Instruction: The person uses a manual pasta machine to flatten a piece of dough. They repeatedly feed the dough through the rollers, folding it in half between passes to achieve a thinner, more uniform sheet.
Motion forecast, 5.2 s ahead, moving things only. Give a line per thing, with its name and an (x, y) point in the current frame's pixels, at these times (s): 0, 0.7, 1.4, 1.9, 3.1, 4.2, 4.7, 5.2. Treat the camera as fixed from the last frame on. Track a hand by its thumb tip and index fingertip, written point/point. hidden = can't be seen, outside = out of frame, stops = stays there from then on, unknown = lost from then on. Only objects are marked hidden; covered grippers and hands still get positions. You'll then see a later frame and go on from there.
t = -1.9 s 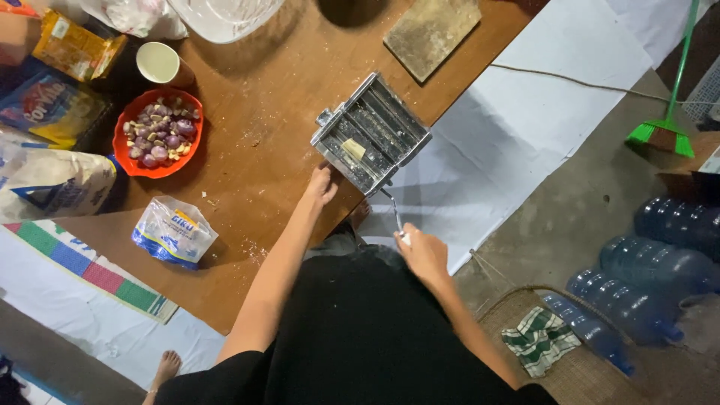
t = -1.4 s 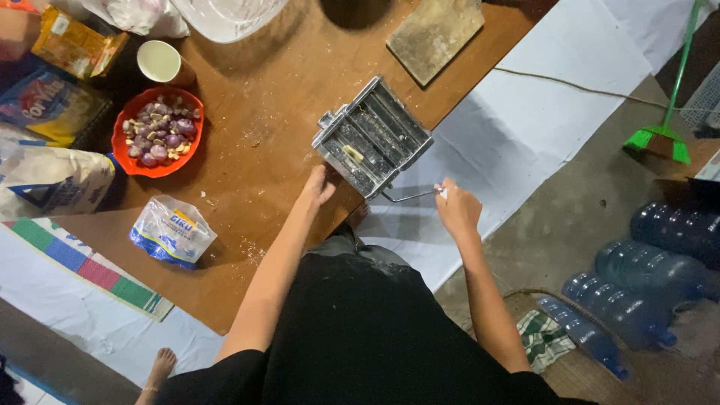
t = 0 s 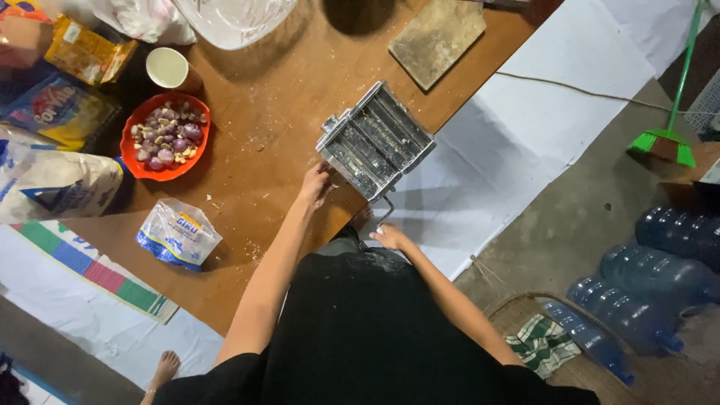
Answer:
pale dough piece: hidden (323, 174) (350, 148) (351, 153) (381, 130) (362, 133) (362, 133) (360, 144)
pasta machine crank handle: (385, 218) (380, 226) (379, 226) (380, 225) (380, 225) (422, 194) (413, 180) (384, 201)
left hand: (334, 173)/(334, 160) (320, 171)/(318, 160) (341, 147)/(342, 139) (336, 146)/(342, 144) (336, 102)/(358, 117) (303, 179)/(308, 175) (299, 152)/(304, 150) (326, 154)/(335, 151)
right hand: (368, 230)/(377, 230) (363, 252)/(375, 249) (360, 250)/(375, 252) (362, 250)/(375, 253) (364, 252)/(372, 246) (431, 198)/(441, 205) (424, 174)/(428, 177) (377, 209)/(385, 214)

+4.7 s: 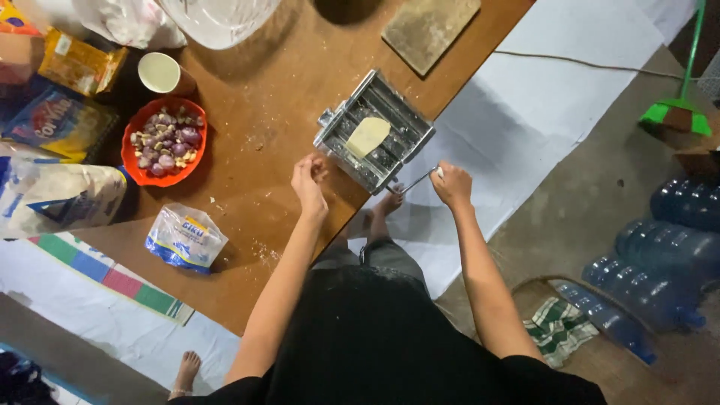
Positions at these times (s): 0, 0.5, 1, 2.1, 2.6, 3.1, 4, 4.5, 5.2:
pale dough piece: (368, 136) (368, 146) (368, 144) (360, 148) (358, 149) (358, 154) (356, 151) (357, 150) (331, 175)
pasta machine crank handle: (423, 179) (395, 201) (388, 221) (431, 197) (425, 181) (409, 192) (385, 224) (402, 223) (432, 187)
left hand: (308, 159)/(312, 157) (333, 158)/(343, 154) (343, 162)/(352, 152) (342, 154)/(346, 148) (343, 164)/(349, 154) (344, 164)/(343, 156) (336, 168)/(333, 159) (333, 165)/(330, 159) (327, 164)/(326, 162)
right hand: (434, 173)/(439, 175) (388, 210)/(397, 214) (374, 236)/(383, 243) (447, 193)/(452, 203) (439, 175)/(442, 179) (414, 195)/(418, 189) (367, 250)/(376, 243) (398, 241)/(403, 240) (445, 188)/(451, 184)

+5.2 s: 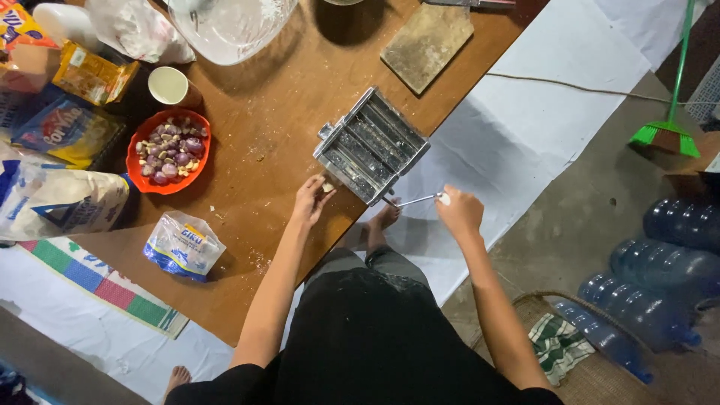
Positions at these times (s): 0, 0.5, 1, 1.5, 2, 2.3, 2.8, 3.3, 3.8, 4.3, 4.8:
pale dough piece: (327, 187) (316, 184) (331, 178) (350, 161) (346, 163) (346, 166) (356, 150) (356, 152) (360, 147) (361, 140) (356, 143)
pasta machine crank handle: (425, 199) (412, 192) (406, 193) (407, 194) (407, 193) (406, 193) (409, 191) (388, 210) (382, 222) (380, 231) (398, 225)
left hand: (324, 176)/(322, 174) (311, 178)/(309, 176) (337, 187)/(341, 182) (358, 161)/(361, 160) (357, 162)/(361, 162) (351, 172)/(356, 172) (366, 144)/(370, 144) (368, 142)/(371, 141) (381, 131)/(386, 123) (324, 184)/(339, 187) (318, 153)/(332, 151)
right hand: (437, 200)/(444, 196) (422, 189)/(424, 188) (415, 192)/(420, 188) (416, 195)/(422, 191) (416, 192)/(422, 190) (416, 191)/(422, 191) (418, 191)/(425, 192) (388, 218)/(392, 214) (367, 240)/(376, 239) (364, 258)/(377, 251) (399, 242)/(404, 247)

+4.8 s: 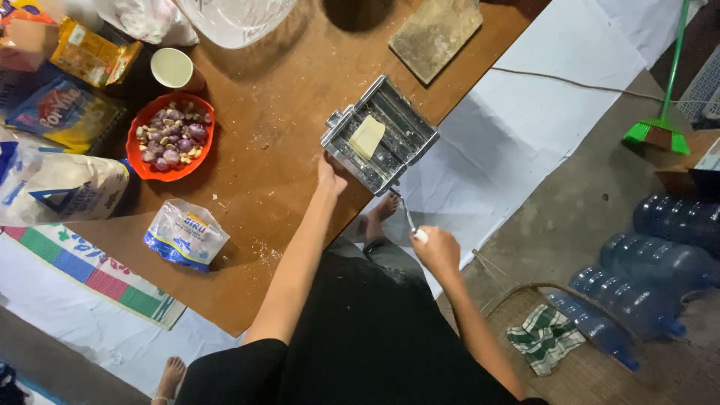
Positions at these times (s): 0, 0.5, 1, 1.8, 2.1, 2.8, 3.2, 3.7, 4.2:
pale dough piece: (367, 137) (362, 142) (361, 144) (359, 147) (362, 144) (360, 145) (357, 146) (345, 180) (342, 182)
pasta machine crank handle: (409, 220) (432, 194) (425, 185) (389, 222) (392, 226) (418, 219) (438, 196) (424, 187) (401, 208)
left hand: (327, 146)/(340, 145) (331, 146)/(344, 145) (334, 148)/(347, 147) (340, 144)/(349, 143) (355, 144)/(357, 137) (358, 168)/(357, 142) (354, 173)/(352, 144) (347, 168)/(349, 160) (340, 171)/(343, 164)
right hand: (411, 238)/(415, 243) (444, 198)/(449, 200) (438, 181)/(440, 188) (379, 240)/(389, 236) (380, 255)/(384, 250) (420, 241)/(426, 244) (452, 203)/(457, 206) (433, 188)/(436, 188) (400, 221)/(405, 213)

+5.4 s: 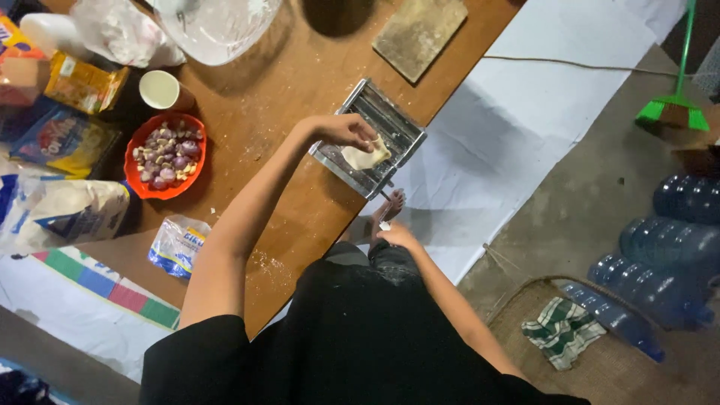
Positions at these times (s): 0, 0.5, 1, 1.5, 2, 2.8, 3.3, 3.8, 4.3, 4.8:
pasta machine crank handle: (387, 213) (386, 213) (386, 213) (386, 213) (386, 213) (386, 215) (384, 222) (384, 229) (395, 233) (419, 211)
left hand: (376, 154)/(385, 149) (371, 155)/(374, 140) (360, 152)/(371, 142) (368, 157)/(376, 151) (361, 153)/(374, 138) (351, 146)/(365, 133) (338, 145)/(349, 133) (314, 179)/(321, 178) (325, 155)/(339, 151) (331, 151)/(343, 147)
right hand: (375, 235)/(387, 226) (375, 236)/(382, 228) (377, 236)/(385, 228) (375, 236)/(384, 226) (375, 236)/(385, 228) (375, 237)/(386, 227) (368, 252)/(378, 244) (366, 264)/(378, 253) (386, 263)/(398, 255) (429, 222)/(434, 222)

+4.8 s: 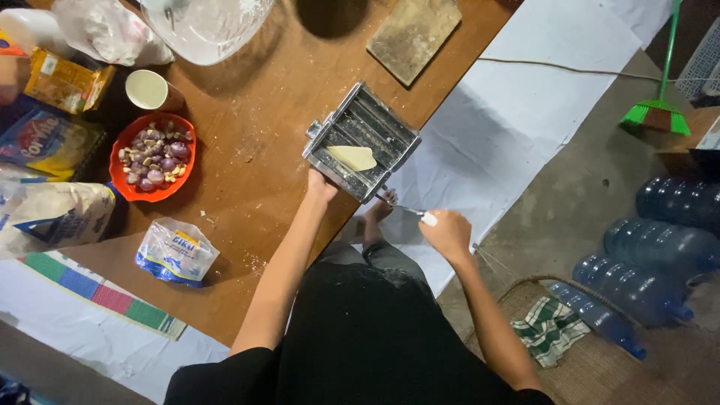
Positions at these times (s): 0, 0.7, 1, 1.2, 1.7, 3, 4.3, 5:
pale dough piece: (353, 158) (359, 158) (360, 159) (360, 161) (356, 167) (347, 169) (317, 184) (297, 180)
pasta machine crank handle: (411, 210) (414, 183) (405, 190) (398, 196) (379, 221) (401, 213) (387, 211) (380, 215)
left hand: (322, 149)/(334, 145) (323, 154)/(331, 148) (326, 154)/(333, 149) (329, 154)/(335, 149) (334, 158)/(339, 153) (321, 162)/(325, 156) (305, 179)/(307, 176) (300, 168)/(301, 167)
right hand: (421, 222)/(426, 222) (428, 182)/(428, 185) (407, 192)/(412, 189) (398, 203)/(406, 197) (367, 245)/(377, 238) (412, 226)/(414, 232) (385, 223)/(393, 218) (372, 238)/(380, 229)

